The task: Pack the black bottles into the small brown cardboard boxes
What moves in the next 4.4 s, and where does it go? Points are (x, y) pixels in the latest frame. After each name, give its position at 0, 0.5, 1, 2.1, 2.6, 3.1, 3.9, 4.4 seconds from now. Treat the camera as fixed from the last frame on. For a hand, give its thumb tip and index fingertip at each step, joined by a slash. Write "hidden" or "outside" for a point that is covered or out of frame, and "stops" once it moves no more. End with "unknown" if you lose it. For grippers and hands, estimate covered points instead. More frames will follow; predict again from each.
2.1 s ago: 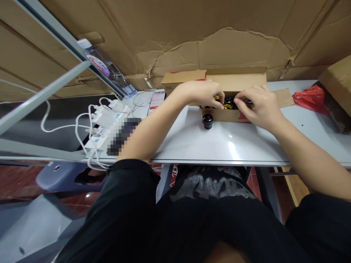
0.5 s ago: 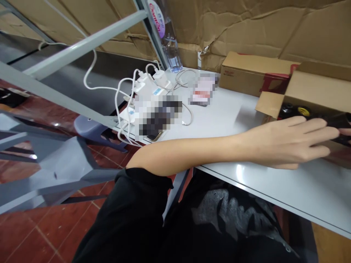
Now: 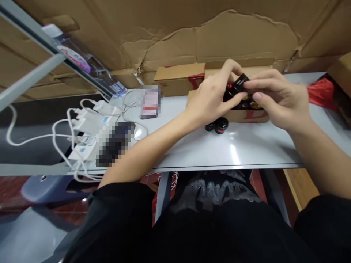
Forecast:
black bottle with red label: (237, 86) (248, 126) (242, 127) stops
black bottle with red label: hidden hidden hidden (209, 100) (209, 94) (249, 119) (242, 124) (243, 119)
left hand: (238, 93)/(245, 78) (234, 129)/(243, 127) (236, 129)/(240, 123) (207, 107)/(207, 100) (208, 99)/(209, 90) (240, 121)/(251, 114) (232, 126)/(246, 122) (231, 122)/(252, 113)
right hand: (252, 93)/(238, 88) (250, 100)/(245, 107) (245, 107)/(239, 114) (239, 112)/(227, 110) (242, 98)/(228, 96) (243, 92)/(235, 95) (247, 91)/(232, 94) (258, 82)/(246, 86)

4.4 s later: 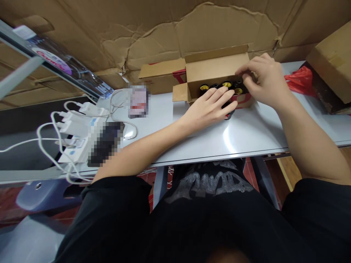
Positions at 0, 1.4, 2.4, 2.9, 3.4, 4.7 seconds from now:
small open brown cardboard box: (218, 77) (218, 77) (218, 77) (218, 77) (218, 77) (230, 76)
black bottle with red label: (204, 90) (198, 85) (186, 88) (200, 116) (207, 120) (251, 109)
black bottle with red label: hidden hidden (246, 76) (250, 83) (241, 111) (238, 109)
left hand: (219, 115)/(237, 105) (201, 92)/(198, 82) (182, 84)/(186, 70) (203, 129)/(201, 113) (217, 133)/(205, 117) (242, 85)/(236, 77)
right hand: (239, 74)/(230, 78) (232, 83)/(228, 94) (244, 80)/(237, 72) (243, 90)/(241, 78) (235, 116)/(234, 113) (245, 89)/(246, 89)

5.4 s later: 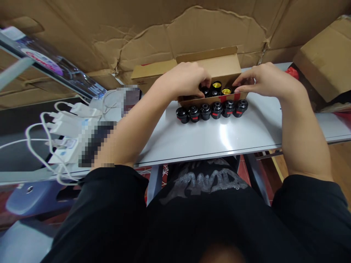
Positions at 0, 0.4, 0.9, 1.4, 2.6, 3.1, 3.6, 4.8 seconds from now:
black bottle with red label: (205, 91) (197, 79) (180, 124) (181, 123) hidden hidden (180, 126) (180, 126)
black bottle with red label: hidden hidden hidden (237, 84) (194, 120) (193, 120) stops
left hand: (198, 93)/(207, 91) (197, 87)/(199, 77) (178, 128)/(184, 125) (181, 128)/(187, 119) (198, 128)/(198, 113) (196, 128)/(204, 114) (185, 107)/(191, 99) (187, 115)/(190, 104)
right hand: (228, 91)/(232, 89) (237, 87)/(230, 86) (235, 90)/(232, 85) (238, 77)/(235, 73) (201, 116)/(192, 109) (212, 98)/(208, 95) (212, 98)/(203, 100) (209, 95)/(200, 91)

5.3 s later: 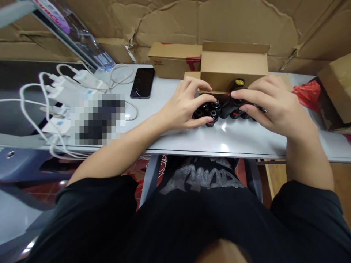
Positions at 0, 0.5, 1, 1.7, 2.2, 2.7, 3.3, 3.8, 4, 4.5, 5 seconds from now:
small open brown cardboard box: (234, 72) (234, 72) (234, 74) (229, 71) (227, 61) stops
black bottle with red label: (237, 110) (237, 110) (237, 110) (237, 110) (237, 110) (237, 109) (232, 107) (230, 106) (230, 107) (229, 98) (230, 94)
black bottle with red label: (248, 112) (248, 112) (248, 112) (248, 112) (248, 112) (248, 112) (243, 109) (241, 107) (241, 105) (241, 101) (241, 96)
black bottle with red label: (212, 117) (212, 117) (212, 117) (212, 117) (212, 117) hidden hidden (210, 105) (207, 108) stops
black bottle with red label: (230, 106) (220, 122) (222, 121) (222, 121) (222, 121) (225, 118) (221, 109) stops
left hand: (210, 122)/(214, 103) (208, 108)/(209, 97) (195, 94)/(200, 92) (192, 89)/(196, 87) (210, 114)/(212, 88) (225, 128)/(235, 98) (219, 116)/(226, 95) (220, 116)/(226, 86) (212, 107)/(216, 71) (213, 100)/(214, 71) (217, 114)/(219, 94)
right hand: (240, 108)/(225, 93) (225, 125)/(209, 121) (255, 90)/(245, 84) (246, 80)/(243, 79) (248, 76)/(244, 71) (237, 123)/(238, 99) (231, 115)/(231, 98) (229, 119)/(231, 92) (224, 117)/(224, 91) (223, 109)/(222, 86) (251, 69)/(250, 65)

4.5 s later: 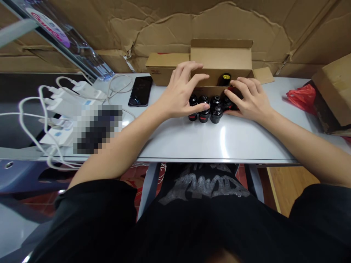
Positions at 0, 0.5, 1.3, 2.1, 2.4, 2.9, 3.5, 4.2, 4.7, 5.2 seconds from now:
black bottle with red label: (236, 85) (236, 85) (261, 69) (262, 93) (241, 120) (242, 118) (229, 114) (230, 114) (230, 111) (228, 110)
black bottle with red label: (224, 80) (224, 80) (233, 72) (226, 80) (228, 76) (241, 95) (243, 118) hidden hidden (240, 109)
left hand: (210, 106)/(211, 78) (214, 120)/(216, 101) (228, 88)/(235, 80) (223, 65)/(226, 76) (221, 70)/(226, 76) (242, 94)/(228, 91) (205, 127)/(205, 91) (217, 132)/(219, 94) (221, 127)/(220, 97) (210, 123)/(209, 88)
right hand: (221, 114)/(220, 92) (246, 76)/(246, 71) (258, 70)/(261, 66) (246, 105)/(241, 80) (234, 125)/(233, 121) (241, 118)/(239, 99) (232, 116)/(227, 111) (224, 120)/(222, 98) (220, 120)/(218, 95) (260, 82)/(249, 81)

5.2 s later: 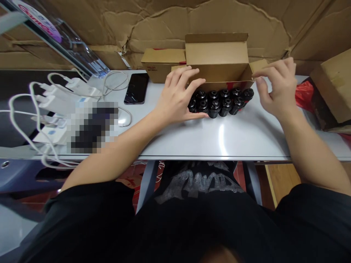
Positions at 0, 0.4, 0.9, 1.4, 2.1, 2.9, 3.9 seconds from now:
black bottle with red label: (246, 97) (246, 97) (246, 97) (248, 96) (260, 87) (266, 60) (233, 67)
left hand: (207, 121)/(206, 85) (198, 100)/(195, 78) (188, 79)/(182, 76) (189, 82)/(187, 86) (166, 58)/(163, 66) (184, 73)/(179, 80) (195, 68)/(181, 81)
right hand: (258, 78)/(247, 78) (252, 86)/(242, 85) (249, 83)/(239, 84) (247, 103)/(243, 91) (255, 93)/(252, 86) (251, 74)/(259, 50) (225, 75)/(228, 61)

